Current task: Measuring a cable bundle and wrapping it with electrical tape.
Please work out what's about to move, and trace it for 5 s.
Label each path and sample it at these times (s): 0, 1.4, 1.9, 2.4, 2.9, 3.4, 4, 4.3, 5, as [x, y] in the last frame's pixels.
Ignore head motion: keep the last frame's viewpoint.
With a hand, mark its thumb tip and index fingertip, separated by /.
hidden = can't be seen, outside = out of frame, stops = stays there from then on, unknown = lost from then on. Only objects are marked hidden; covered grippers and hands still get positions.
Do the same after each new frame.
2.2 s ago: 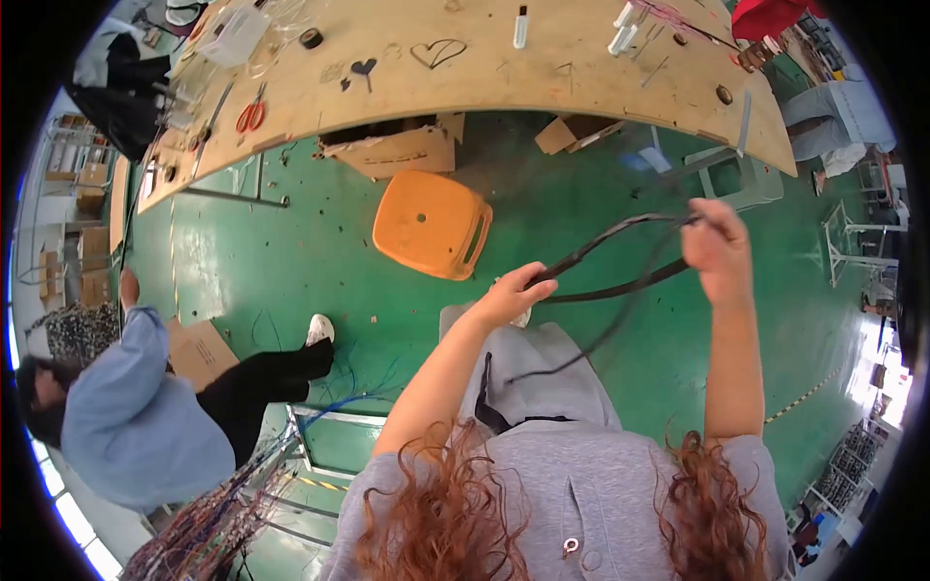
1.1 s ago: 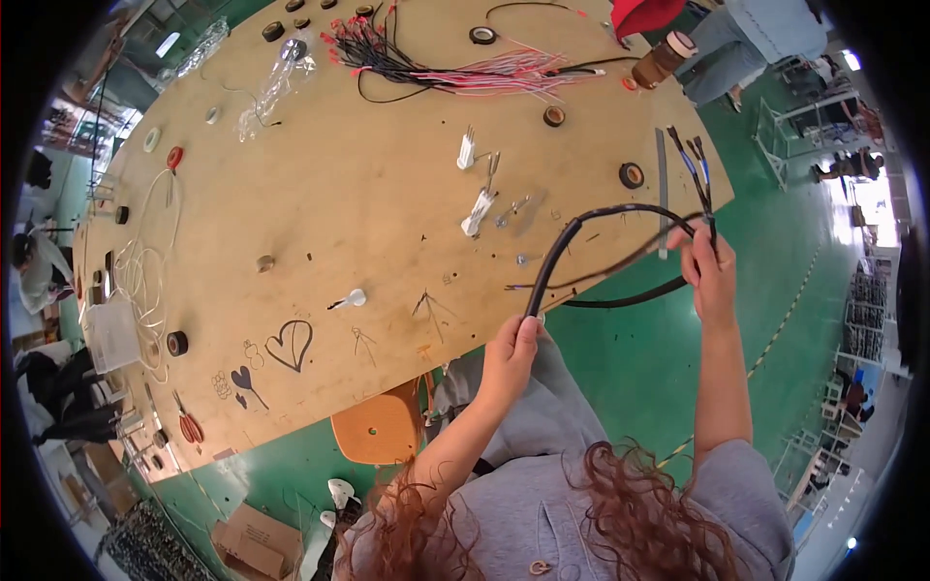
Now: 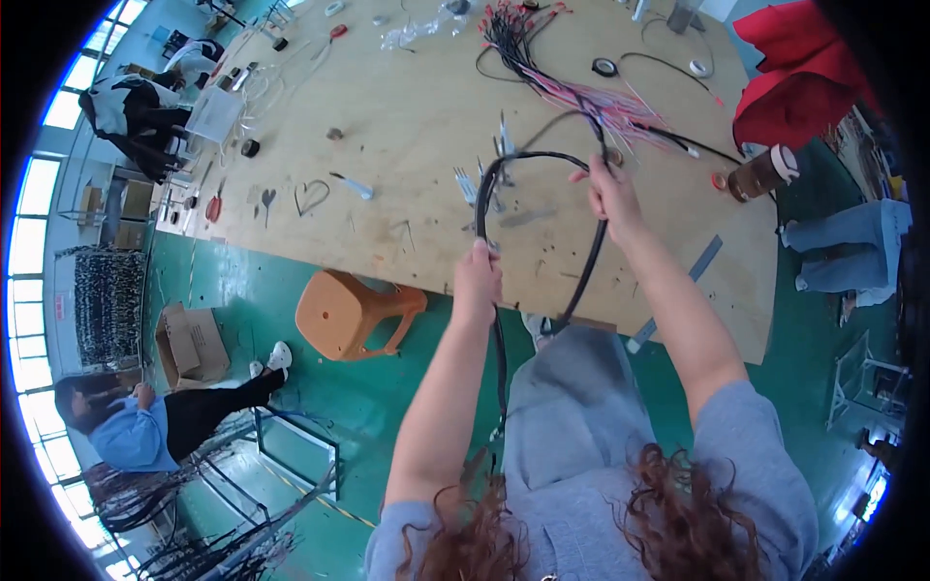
black sheathed cable bundle with colored wires: [581, 286] [606, 347] [584, 369] [638, 378] [577, 395] [602, 397] [614, 393] [611, 394] [607, 396]
left hand: [480, 236]/[496, 256] [572, 298]/[575, 285] [556, 278]/[555, 276] [642, 339]/[637, 332] [704, 459]/[695, 470] [696, 471]/[690, 478] [693, 459]/[696, 461] [691, 460]/[692, 459] [685, 456]/[687, 456]
right hand: [594, 157]/[579, 183] [716, 423]/[720, 423] [721, 442]/[725, 445] [716, 482]/[721, 486] [696, 446]/[699, 437] [711, 425]/[697, 428] [712, 437]/[701, 436] stops

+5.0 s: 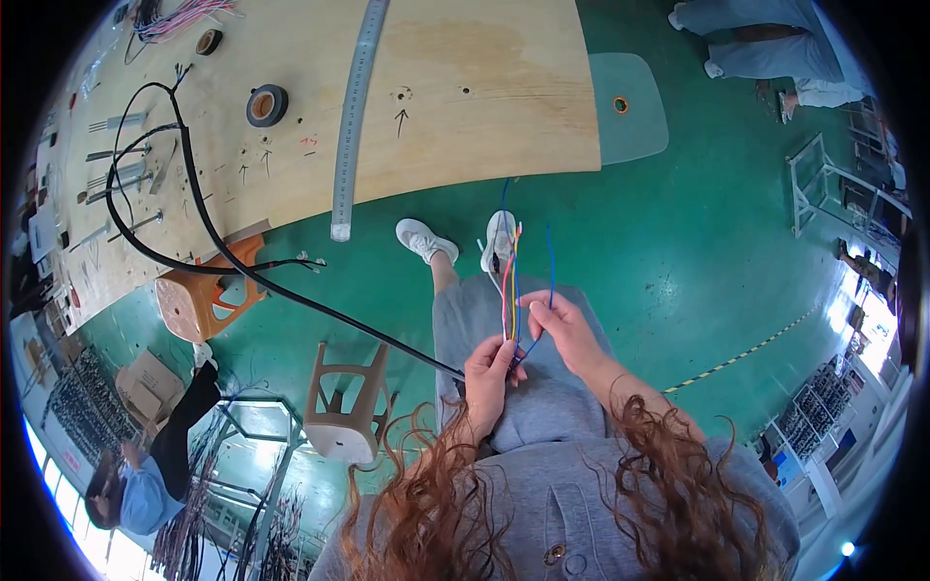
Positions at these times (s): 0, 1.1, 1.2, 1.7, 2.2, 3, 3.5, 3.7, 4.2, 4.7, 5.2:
black sheathed cable bundle with colored wires: [312, 305] [309, 300] [310, 300] [310, 301] [310, 302] [312, 304] [311, 302] [310, 304] [312, 300] [316, 295] [330, 286]
left hand: [507, 342]/[516, 339] [508, 343]/[521, 318] [525, 352]/[524, 322] [518, 354]/[518, 332] [510, 348]/[523, 349] [510, 339]/[511, 322] [511, 330]/[515, 332] [498, 327]/[504, 330] [466, 330]/[470, 334] [511, 365]/[513, 365] [519, 329]/[532, 334]
right hand: [536, 306]/[520, 306] [525, 292]/[520, 301] [533, 286]/[526, 294] [576, 255]/[564, 265] [559, 269]/[536, 278] [550, 296]/[538, 292] [523, 322]/[521, 323] [528, 322]/[523, 325] [568, 314]/[556, 322] [548, 285]/[528, 299] [522, 308]/[507, 311]

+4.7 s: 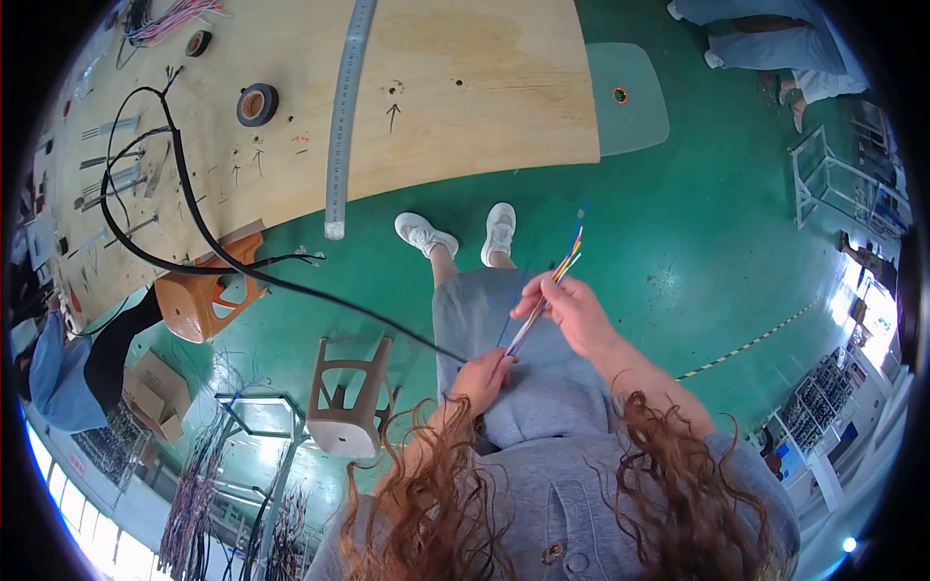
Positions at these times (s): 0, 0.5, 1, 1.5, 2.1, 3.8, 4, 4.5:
left hand: [510, 361]/[513, 360] [518, 326]/[530, 330] [503, 332]/[524, 332] [503, 346]/[525, 346] [504, 340]/[518, 348] [500, 352]/[527, 361] stops
right hand: [547, 280]/[526, 295] [520, 305]/[504, 307] [522, 314]/[505, 320] [522, 324]/[507, 328] [519, 327]/[519, 320] [514, 334]/[508, 336] [512, 334]/[508, 338] [509, 340]/[509, 343]

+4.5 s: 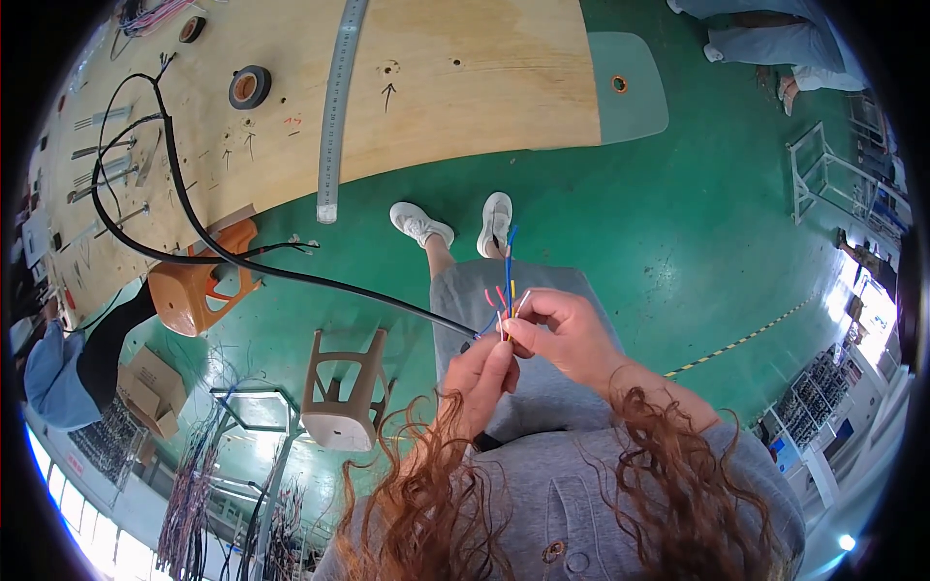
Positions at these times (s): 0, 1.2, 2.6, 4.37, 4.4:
black sheathed cable bundle with colored wires: [312, 280] [308, 279] [319, 266] [310, 312] [310, 314]
left hand: [502, 342]/[524, 354] [498, 345]/[503, 348] [499, 335]/[502, 337] [447, 434]/[458, 428] [444, 445]/[455, 440]
right hand: [508, 326]/[508, 329] [504, 333]/[510, 329] [509, 321]/[510, 318] [466, 397]/[459, 379] [466, 426]/[455, 408]

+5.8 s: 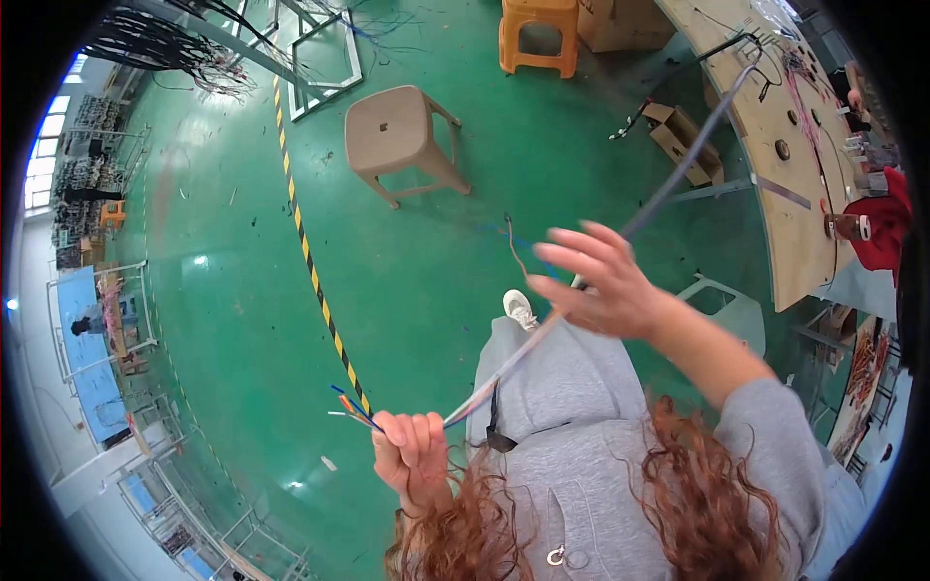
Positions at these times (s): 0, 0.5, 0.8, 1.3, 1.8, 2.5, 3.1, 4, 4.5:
black sheathed cable bundle with colored wires: [654, 200] [598, 199] [571, 193] [685, 190] [744, 206] [772, 226] [769, 214] [728, 198] [693, 239]
left hand: [376, 426]/[394, 441] [350, 357]/[369, 376] [391, 237]/[404, 246] [676, 324]/[673, 332] [732, 327]/[720, 339] [749, 339]/[737, 347] [745, 327]/[733, 337] [705, 308]/[704, 322] [658, 424]/[665, 421]
right hand: [566, 302]/[563, 288] [548, 325]/[548, 316] [650, 377]/[648, 386] [683, 336]/[676, 339] [746, 346]/[744, 323] [760, 336]/[752, 329] [764, 331]/[757, 329] [743, 285]/[736, 290] [687, 468]/[679, 476]

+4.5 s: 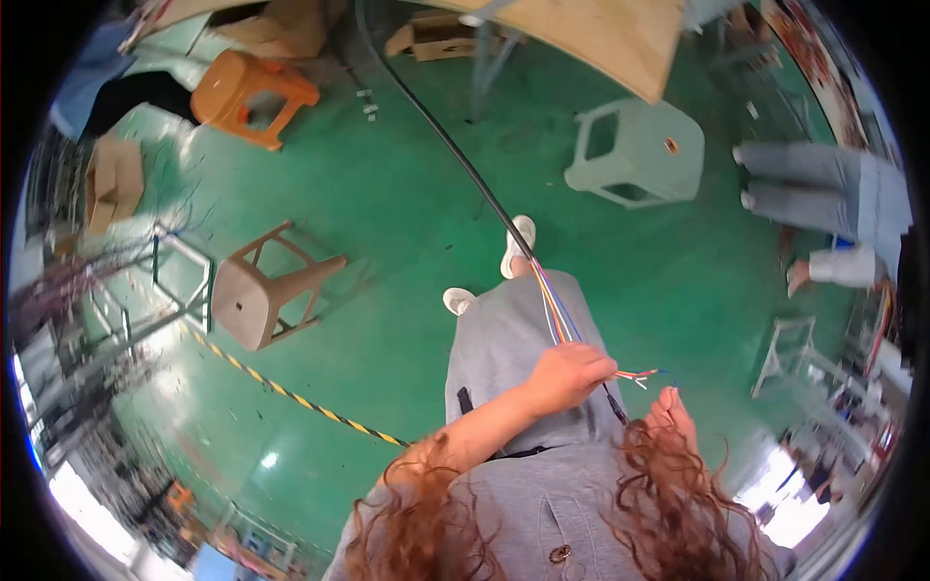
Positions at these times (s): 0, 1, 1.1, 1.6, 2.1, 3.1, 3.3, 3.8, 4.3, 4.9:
black sheathed cable bundle with colored wires: [465, 163] [621, 254] [647, 263] [678, 288] [652, 282] [695, 318] [697, 315] [672, 302] [677, 310] [696, 324]
left hand: [597, 375]/[602, 367] [644, 405]/[649, 405] [653, 405]/[656, 405] [664, 409]/[659, 409] [656, 418]/[649, 416] [662, 407]/[661, 403] [669, 401]/[663, 399] [658, 394]/[645, 391] [644, 385]/[631, 383] [657, 388]/[643, 388]
right hand: [673, 385]/[665, 404] [671, 443]/[667, 446] [677, 443]/[673, 447] [687, 440]/[682, 444] [681, 439]/[675, 440] [693, 450]/[686, 446] [693, 449]/[687, 444] [690, 450]/[683, 446] [684, 448]/[678, 443] [693, 444]/[687, 438]

